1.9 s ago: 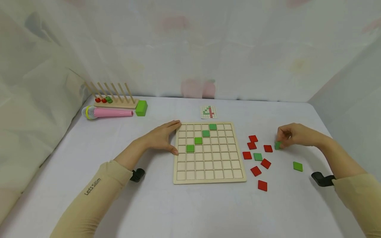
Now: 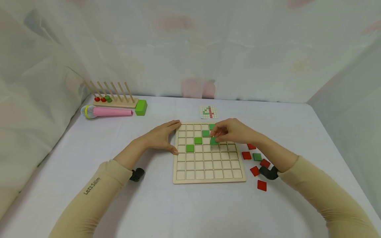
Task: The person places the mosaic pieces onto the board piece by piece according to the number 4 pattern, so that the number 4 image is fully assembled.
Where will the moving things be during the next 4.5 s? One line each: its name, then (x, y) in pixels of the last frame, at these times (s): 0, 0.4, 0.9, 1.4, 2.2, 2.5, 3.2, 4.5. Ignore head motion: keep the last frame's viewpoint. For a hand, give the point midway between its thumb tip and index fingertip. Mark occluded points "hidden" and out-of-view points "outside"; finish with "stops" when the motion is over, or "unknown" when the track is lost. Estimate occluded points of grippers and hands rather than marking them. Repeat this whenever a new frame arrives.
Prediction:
green square tile: (214, 141) (199, 149) (191, 154) stops
right hand: (209, 140) (195, 147) (187, 152) (186, 155) (186, 155) (188, 150) (222, 135) (294, 162)

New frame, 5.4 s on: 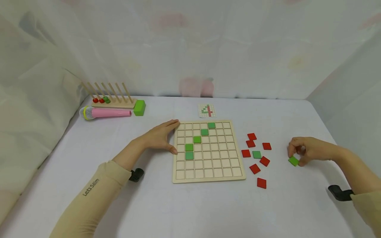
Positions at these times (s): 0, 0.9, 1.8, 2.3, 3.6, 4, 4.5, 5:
lime green square tile: (293, 161) (284, 156) (231, 142) (214, 144) (198, 153) stops
right hand: (292, 162) (286, 155) (228, 143) (210, 145) (193, 151) (193, 154) (193, 154) (199, 144)

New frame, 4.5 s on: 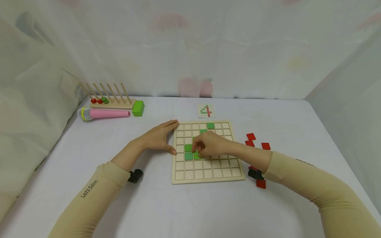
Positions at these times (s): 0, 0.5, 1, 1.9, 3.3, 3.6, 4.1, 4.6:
green square tile: (256, 154) (256, 154) (256, 154) (256, 154) (257, 152) (251, 147) (235, 146) (221, 147)
right hand: (192, 155) (198, 145) (223, 135) (253, 151) (255, 151) (250, 147) (231, 147) (217, 148)

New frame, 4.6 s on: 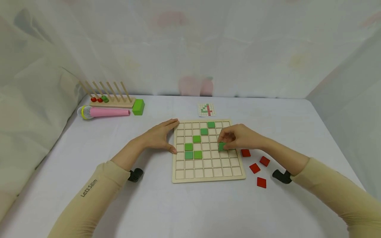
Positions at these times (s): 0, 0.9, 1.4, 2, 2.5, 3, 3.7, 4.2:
green square tile: (221, 146) (208, 152) stops
right hand: (218, 147) (203, 151) (203, 153) (202, 154) (203, 152) (217, 133) (241, 130) (249, 135)

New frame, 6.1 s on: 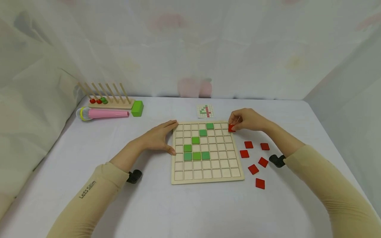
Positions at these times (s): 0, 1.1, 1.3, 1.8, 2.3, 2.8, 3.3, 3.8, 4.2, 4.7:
red square tile: (232, 128) (211, 130) stops
right hand: (228, 128) (207, 129) (207, 129) (206, 131) (206, 131) (206, 131) (213, 128) (232, 128) (243, 137) (245, 144)

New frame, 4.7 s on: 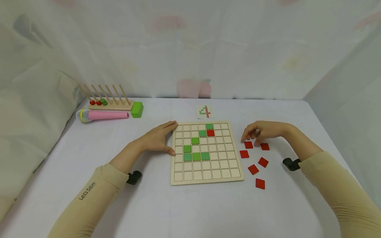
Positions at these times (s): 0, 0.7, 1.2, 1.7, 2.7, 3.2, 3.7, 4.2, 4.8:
red square tile: (248, 145) (248, 145) (249, 144) (245, 140) (219, 136) (213, 138) stops
right hand: (245, 145) (245, 146) (246, 146) (243, 139) (214, 135) (207, 136) stops

